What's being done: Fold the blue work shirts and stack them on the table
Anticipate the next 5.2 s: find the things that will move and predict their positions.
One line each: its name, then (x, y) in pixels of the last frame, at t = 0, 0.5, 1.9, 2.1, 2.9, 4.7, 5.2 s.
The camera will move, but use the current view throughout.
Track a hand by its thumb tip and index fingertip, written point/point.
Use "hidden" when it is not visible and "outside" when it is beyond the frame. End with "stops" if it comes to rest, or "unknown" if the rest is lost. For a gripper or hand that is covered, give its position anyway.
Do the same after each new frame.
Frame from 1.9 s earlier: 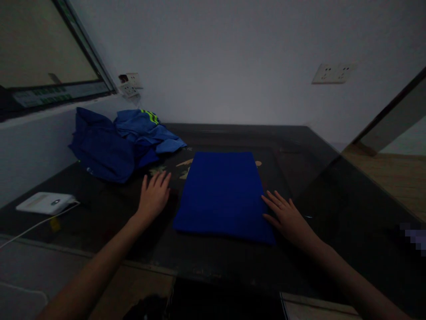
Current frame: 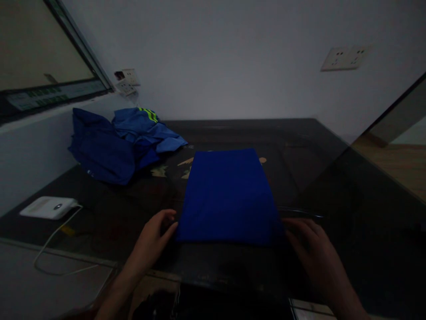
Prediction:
folded blue work shirt: (228, 193) (228, 193) (284, 177) (345, 175) (366, 175) (371, 172) (371, 172)
dark blue shirt with reflective stripes: (103, 149) (103, 149) (103, 149) (103, 149) hidden (77, 137) (103, 48)
left hand: (179, 223)/(179, 214) (200, 222)/(200, 202) (281, 239)/(296, 216) (333, 240)/(331, 214) (363, 233)/(361, 213) (62, 145)/(66, 141) unknown
right hand: (286, 231)/(278, 221) (252, 233)/(256, 212) (319, 175)/(307, 163) unknown

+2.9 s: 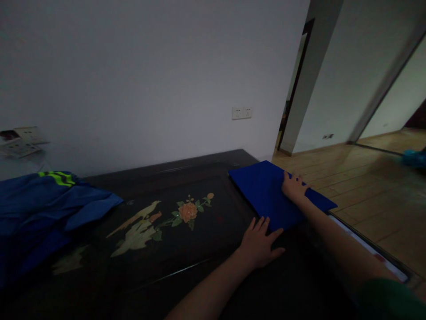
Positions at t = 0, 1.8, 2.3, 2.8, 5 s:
dark blue shirt with reflective stripes: hidden outside outside (198, 239) outside
left hand: (286, 250)/(282, 228) outside unknown

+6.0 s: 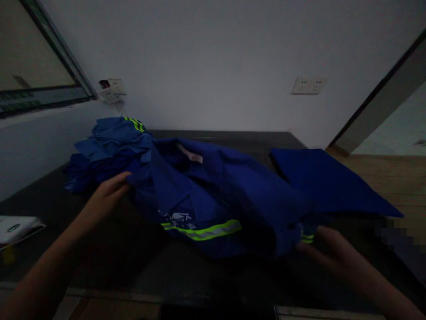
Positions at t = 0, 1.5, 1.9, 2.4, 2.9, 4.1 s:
dark blue shirt with reflective stripes: (216, 200) (211, 218) (211, 217) (209, 222) (216, 146) (243, 112)
right hand: (298, 245)/(301, 243) (278, 197)/(270, 192) (253, 190)/(250, 190) (259, 195)/(256, 198) unknown

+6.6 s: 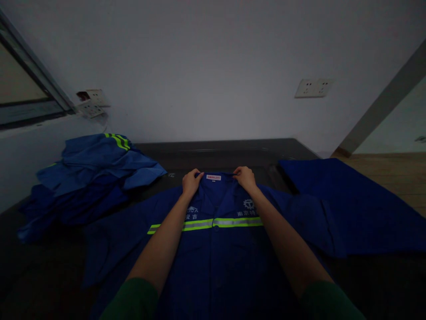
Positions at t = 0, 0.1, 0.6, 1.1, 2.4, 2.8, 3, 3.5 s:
left hand: (203, 173)/(202, 176) (202, 173)/(201, 176) (203, 172)/(202, 177) (202, 172)/(202, 175) (202, 173)/(203, 174) (199, 170)/(201, 167) (199, 170)/(204, 163) (204, 196)/(201, 184)
right hand: (234, 177)/(233, 174) (235, 176)/(234, 174) (229, 177)/(232, 172) (229, 175)/(233, 170) (221, 173)/(227, 176) (231, 165)/(230, 166) (233, 177)/(229, 175) (224, 194)/(228, 180)

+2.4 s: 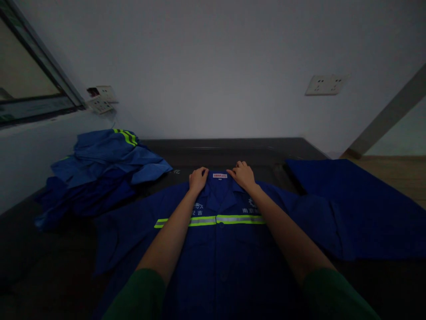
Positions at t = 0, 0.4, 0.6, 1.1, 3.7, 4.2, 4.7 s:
dark blue shirt with reflective stripes: (217, 249) (218, 251) (218, 251) (218, 251) (229, 305) (231, 301) (223, 261)
left hand: (208, 170)/(209, 171) (204, 167)/(206, 165) (205, 167)/(210, 160) (210, 193)/(206, 181) outside outside (123, 206)/(113, 209)
right hand: (227, 171)/(233, 174) (237, 163)/(236, 164) (239, 175)/(235, 173) (229, 192)/(234, 178) outside outside (320, 197)/(330, 206)

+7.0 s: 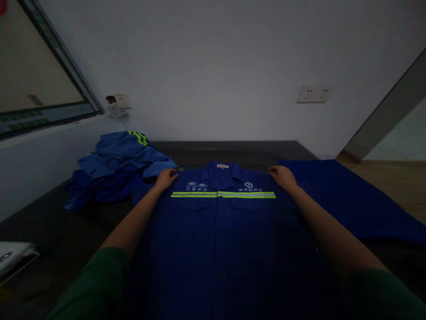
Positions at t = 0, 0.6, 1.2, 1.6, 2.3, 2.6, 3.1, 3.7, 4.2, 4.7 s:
dark blue shirt with reflective stripes: (220, 238) (220, 234) (220, 233) (221, 237) (231, 242) (233, 242) (224, 257) (249, 252) (247, 244) (245, 250)
left hand: (178, 175)/(177, 173) (181, 169)/(179, 173) (182, 169)/(178, 171) (172, 171)/(171, 170) (91, 319)/(102, 314) outside outside outside outside outside
right hand: (271, 173)/(269, 172) (265, 171)/(268, 174) (266, 171)/(271, 175) (269, 173)/(272, 171) (145, 219)/(142, 199) (135, 206)/(132, 199) (184, 173)/(177, 157) (223, 196)/(224, 183) (218, 196)/(219, 180) (210, 176)/(215, 170)

